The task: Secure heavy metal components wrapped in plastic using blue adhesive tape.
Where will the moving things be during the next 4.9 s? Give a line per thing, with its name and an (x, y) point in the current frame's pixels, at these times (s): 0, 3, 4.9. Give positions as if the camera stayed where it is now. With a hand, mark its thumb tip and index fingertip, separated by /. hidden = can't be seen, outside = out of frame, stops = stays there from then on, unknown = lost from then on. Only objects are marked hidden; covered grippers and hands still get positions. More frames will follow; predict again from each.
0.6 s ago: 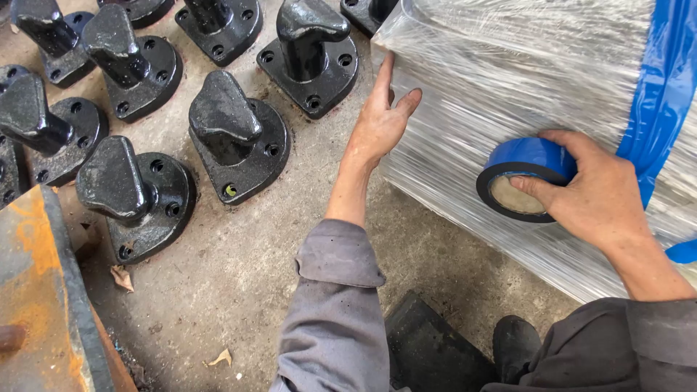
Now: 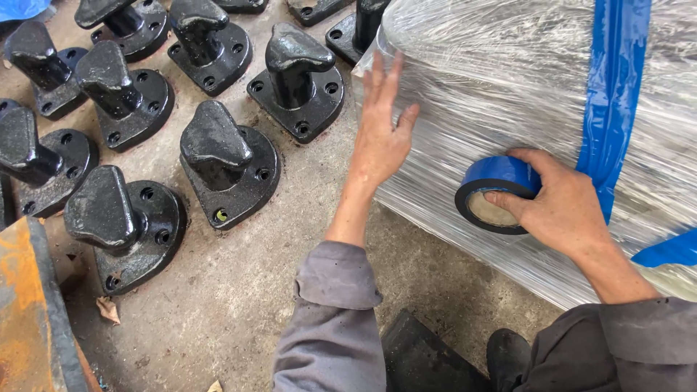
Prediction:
roll of blue adhesive tape: (498, 195) (508, 200) (539, 177)
right hand: (488, 199)/(512, 154) (503, 218)/(498, 191) (545, 201)/(535, 161)

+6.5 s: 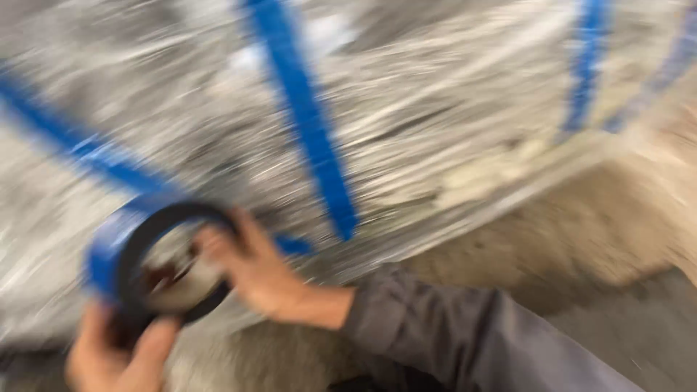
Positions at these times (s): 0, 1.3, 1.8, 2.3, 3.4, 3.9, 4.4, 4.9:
roll of blue adhesive tape: (161, 261) outside hidden outside outside outside outside outside
left hand: (165, 344)/(141, 303) outside unknown
right hand: (206, 240)/(223, 213) (188, 78)/outside (63, 60)/outside (93, 6)/outside unknown

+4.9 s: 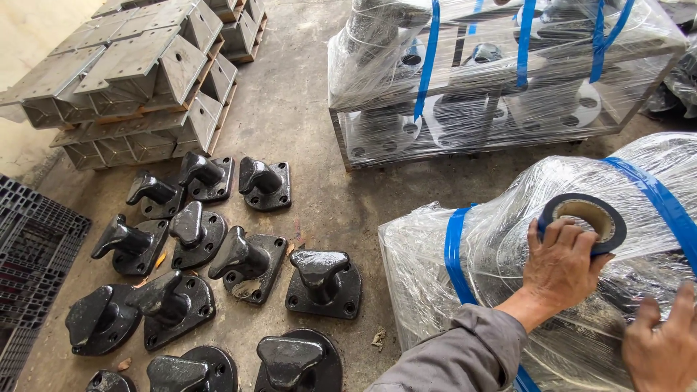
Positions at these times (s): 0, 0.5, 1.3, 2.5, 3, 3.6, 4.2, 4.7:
roll of blue adhesive tape: (582, 225) (609, 264) (639, 268) (628, 262) (631, 266) (630, 264) (621, 269) (622, 268)
left hand: (609, 260)/(591, 242) (622, 289)/(597, 242) (620, 299)/(582, 243) (607, 284)/(572, 270) (612, 296)/(578, 267) (602, 267)/(575, 259) (598, 265)/(574, 248) (589, 254)/(578, 228)
right hand: (650, 296)/(695, 285) (642, 264)/(655, 244) (670, 271)/(673, 259) (642, 284)/(646, 274) (653, 280)/(638, 275) (637, 280)/(646, 271) (623, 278)/(663, 271) (614, 281)/(668, 272)

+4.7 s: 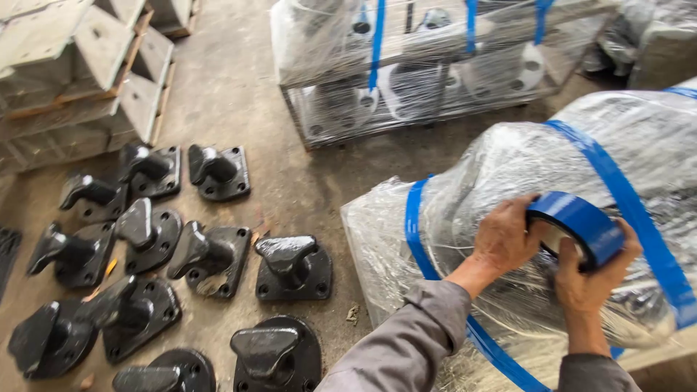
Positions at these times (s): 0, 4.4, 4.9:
roll of blue adhesive tape: (575, 231) hidden (544, 201)
left hand: (545, 220)/(535, 195) (547, 216)/(527, 213) (551, 204)/(523, 185)

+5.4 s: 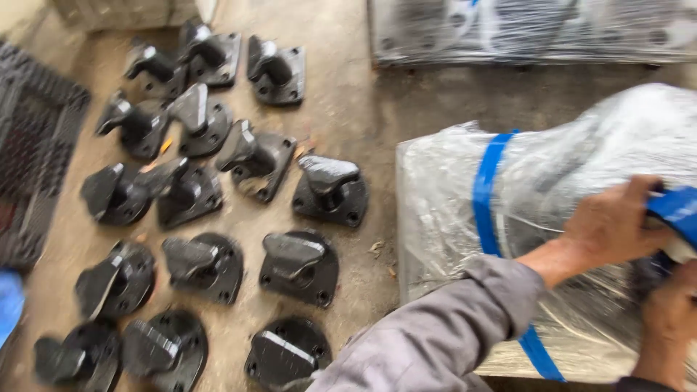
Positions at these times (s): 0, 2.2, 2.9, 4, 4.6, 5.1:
roll of blue adhesive tape: (675, 219) (485, 149) (312, 40) (335, 9) (357, 2) (363, 4)
left hand: (669, 225)/(647, 190) (349, 131)/(352, 131) (301, 47)/(305, 49) (330, 2)/outside outside outside
right hand: (683, 265)/(680, 262) (476, 156)/(484, 151) (321, 27)/(337, 24) outside/(353, 11) (359, 4)/(370, 19) (369, 8)/(376, 14)

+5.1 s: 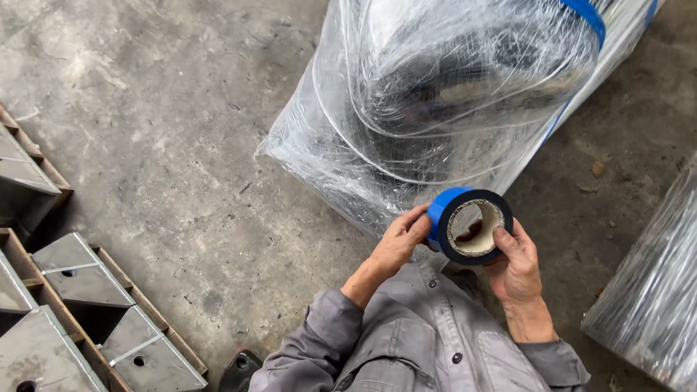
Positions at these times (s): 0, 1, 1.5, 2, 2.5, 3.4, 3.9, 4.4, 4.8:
roll of blue adhesive tape: (470, 226) (455, 235) (438, 239) (438, 239) (434, 245) (430, 249) (425, 249) (418, 257) (419, 262)
left hand: (433, 224)/(441, 206) (440, 268)/(435, 227) (431, 242)/(417, 192) (429, 225)/(421, 191) (428, 228)/(425, 208) (428, 231)/(428, 221) (422, 234)/(423, 223) (416, 241)/(423, 220) (418, 243)/(425, 222)
right hand: (500, 230)/(489, 212) (462, 256)/(477, 200) (453, 269)/(474, 217) (460, 269)/(468, 227) (464, 255)/(456, 238) (461, 236)/(458, 216) (451, 222)/(453, 218) (446, 218)/(450, 210) (447, 216)/(450, 209)

